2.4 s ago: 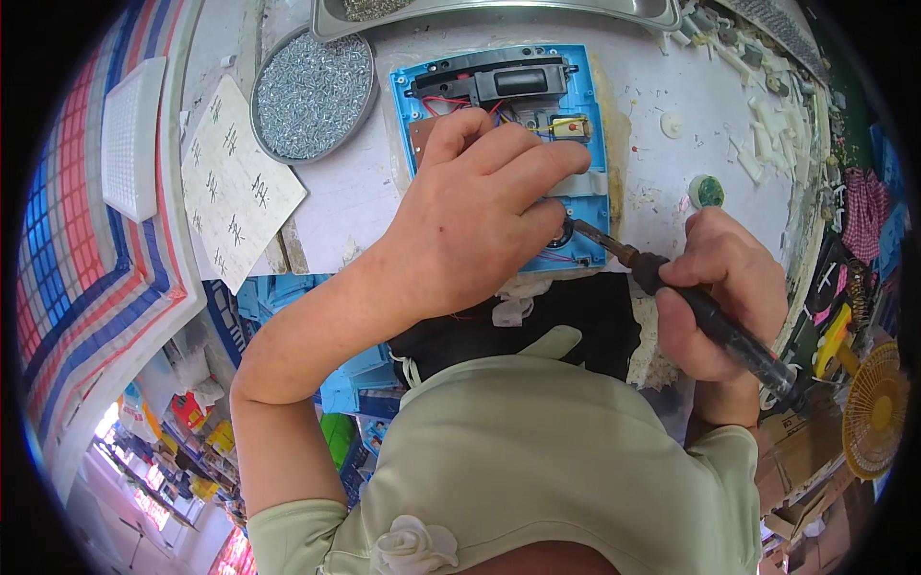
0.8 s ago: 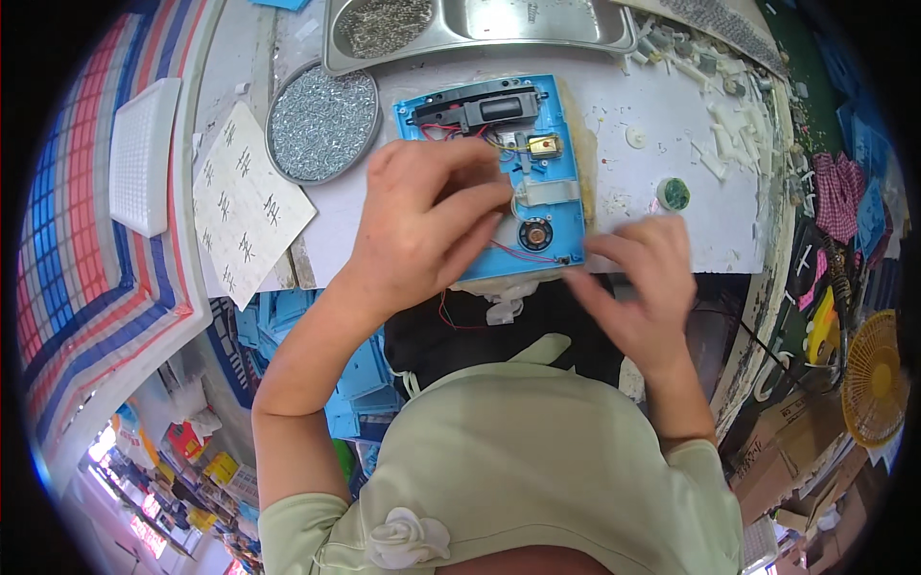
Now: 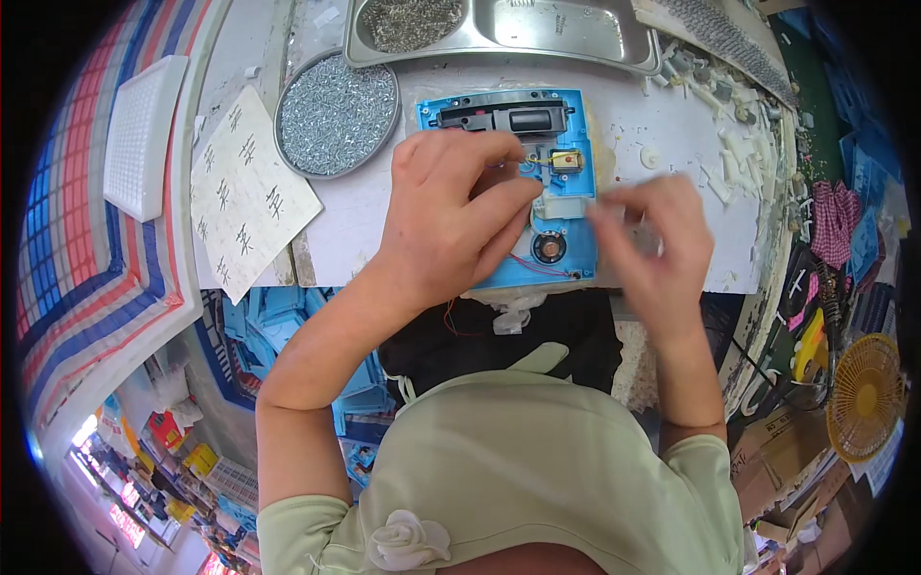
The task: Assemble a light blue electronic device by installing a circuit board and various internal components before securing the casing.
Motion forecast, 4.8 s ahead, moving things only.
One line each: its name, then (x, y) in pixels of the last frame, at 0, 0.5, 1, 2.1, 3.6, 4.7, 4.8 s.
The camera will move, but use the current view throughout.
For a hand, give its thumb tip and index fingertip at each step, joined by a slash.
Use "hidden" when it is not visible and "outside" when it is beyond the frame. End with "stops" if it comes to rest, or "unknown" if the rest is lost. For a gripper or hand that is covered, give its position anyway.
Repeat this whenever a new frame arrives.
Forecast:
light blue back cover: hidden hidden hidden (860, 170) (588, 98) (511, 187) (512, 187)
left hand: (507, 207)/(536, 187) (535, 197)/(555, 166) (536, 196)/(552, 164) (513, 167)/(505, 146) outside (477, 268)/(429, 194) (476, 267)/(429, 194)
right hand: (583, 223)/(604, 214) (577, 158)/(602, 162) (582, 155)/(601, 149) (842, 166)/(849, 167) (734, 74)/(697, 17) (584, 226)/(559, 162) (586, 229)/(558, 164)

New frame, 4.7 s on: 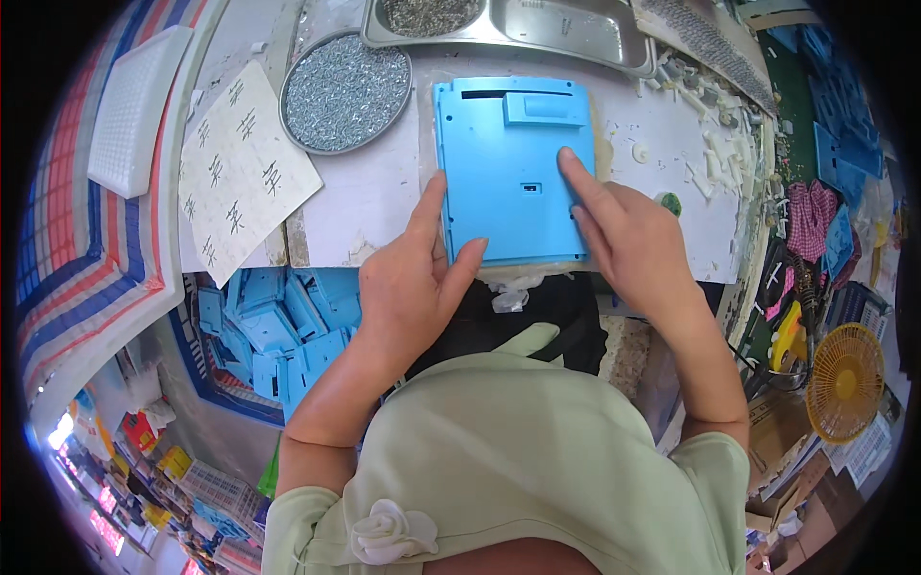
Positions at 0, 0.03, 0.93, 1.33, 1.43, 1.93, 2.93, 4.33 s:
left hand: (476, 248)/(432, 173) (475, 247)/(432, 174) (347, 95)/(334, 103) (453, 114)/(427, 121) (461, 112)/(432, 118) (413, 95)/(377, 96) (352, 82)/(348, 80) (353, 110)/(341, 108)
right hand: (580, 210)/(561, 149) (581, 213)/(560, 150) (378, 68)/(378, 63) (552, 44)/(553, 35) (587, 64)/(587, 57) (583, 64)/(584, 64) (624, 117)/(618, 119) (594, 174)/(599, 165)

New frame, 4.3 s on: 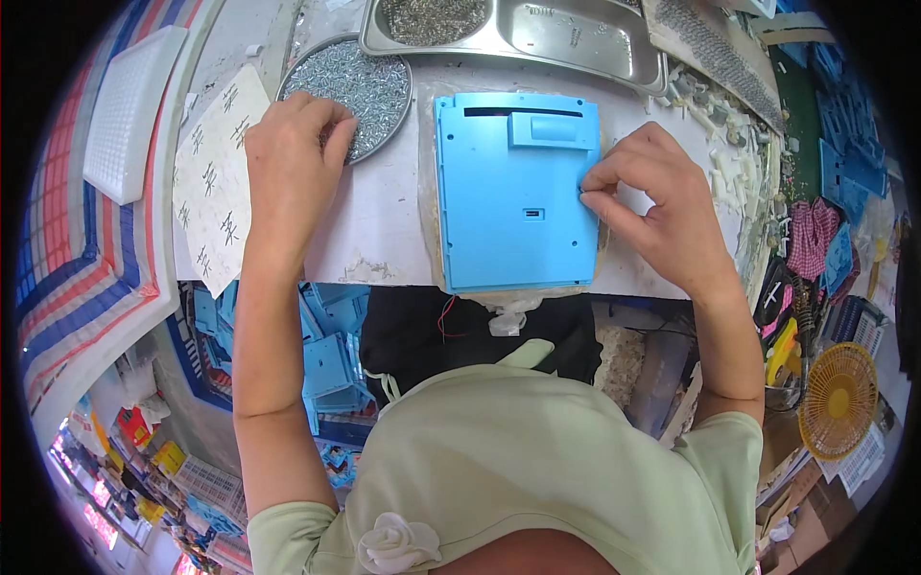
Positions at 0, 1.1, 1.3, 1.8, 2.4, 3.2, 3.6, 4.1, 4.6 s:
gray electric screwdriver: hidden (789, 119) (803, 402) (803, 384) (790, 395) (742, 390) (767, 367) (765, 263) (760, 80)
left hand: (350, 122)/(338, 120) (425, 166)/(411, 156) (528, 274)/(520, 258) (537, 278)/(533, 260) (511, 231)/(500, 224) (532, 240)/(520, 229) (536, 236)/(531, 225) (533, 251)/(524, 239) (531, 244)/(519, 238)

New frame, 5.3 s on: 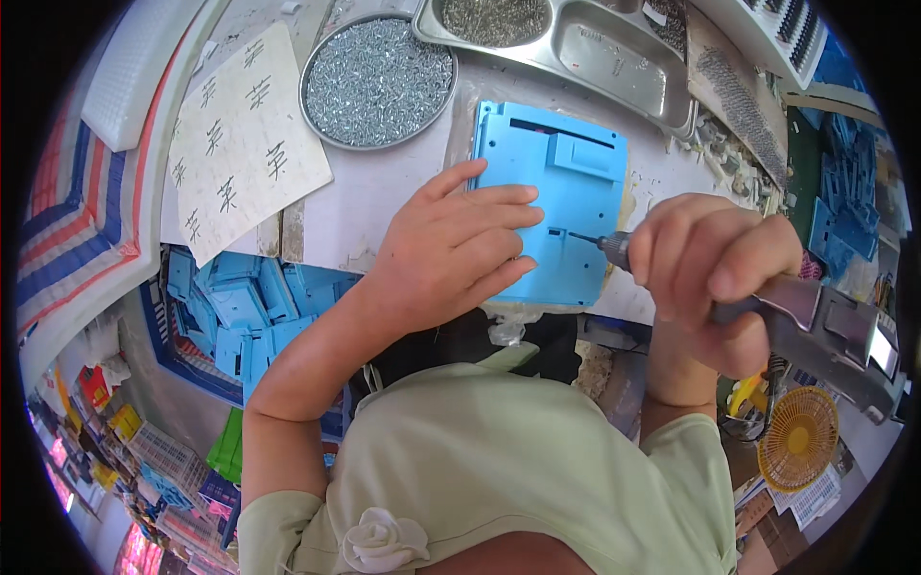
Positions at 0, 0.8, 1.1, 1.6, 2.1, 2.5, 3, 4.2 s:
gray electric screwdriver: (770, 309) (738, 330) (759, 335) (758, 350) (695, 53) (677, 44) (679, 110) (614, 385)
left hand: (521, 258)/(511, 251) (523, 253)/(511, 251) (528, 259)/(520, 249) (520, 251)/(516, 233) (392, 92)/(384, 91) (411, 116)/(400, 117) (454, 175)/(453, 169) (404, 106)/(386, 104)
right hand: (756, 357)/(740, 282) (676, 383)/(677, 294) (733, 396)/(726, 311) (753, 452)/(756, 345) (659, 31)/outside (536, 19)/(534, 42) (524, 77)/(540, 81) (449, 348)/(481, 318)

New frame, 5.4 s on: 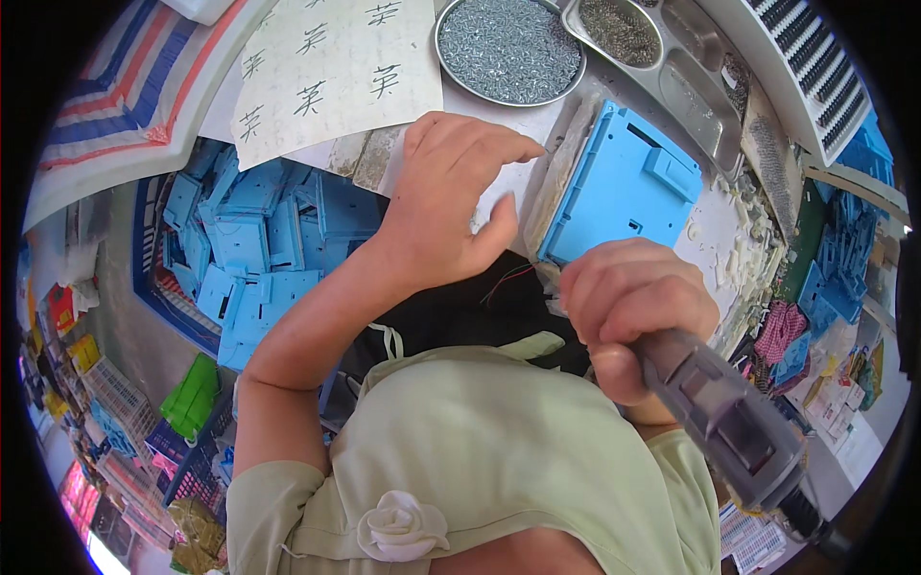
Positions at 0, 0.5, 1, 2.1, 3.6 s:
gray electric screwdriver: (698, 395) (835, 321) (822, 337) (871, 316) hidden
left hand: (504, 199)/(532, 158) (616, 234)/(645, 216) (617, 235)/(643, 214) (365, 108)/(358, 107) (294, 411)/(266, 396)
right hand: (582, 371)/(612, 330) (807, 300)/(804, 274) (768, 310)/(758, 294) (843, 301)/(837, 252) (845, 106)/(835, 98)

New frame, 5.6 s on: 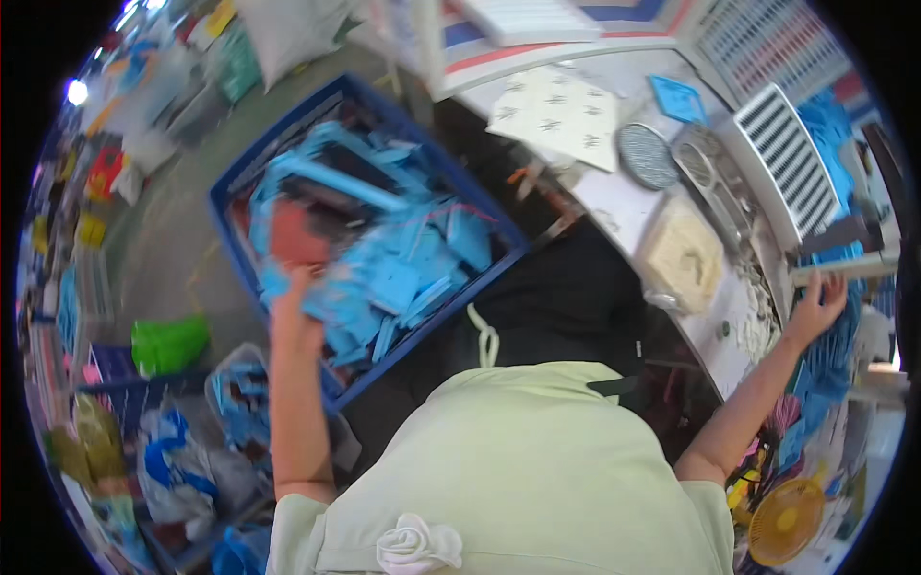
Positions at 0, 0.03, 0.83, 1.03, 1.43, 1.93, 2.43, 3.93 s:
blue casing with brown circuit board: (328, 230) (386, 204) (567, 98) (622, 120) (729, 257) (703, 255) stops
left hand: (299, 270)/(300, 252) (335, 245)/(339, 229) (530, 95)/(551, 107) (583, 126)/(613, 152) (677, 308)/(662, 311) (659, 290)/(667, 281) (658, 292)/(667, 283) (694, 275)/(702, 264)
right hand: (817, 269)/(838, 272) (813, 274)/(835, 275) (680, 252)/(674, 240) (665, 214)/(644, 199) (751, 267)/(736, 254) (716, 266)/(718, 286) (704, 321)/(705, 327) (711, 275)/(711, 279)

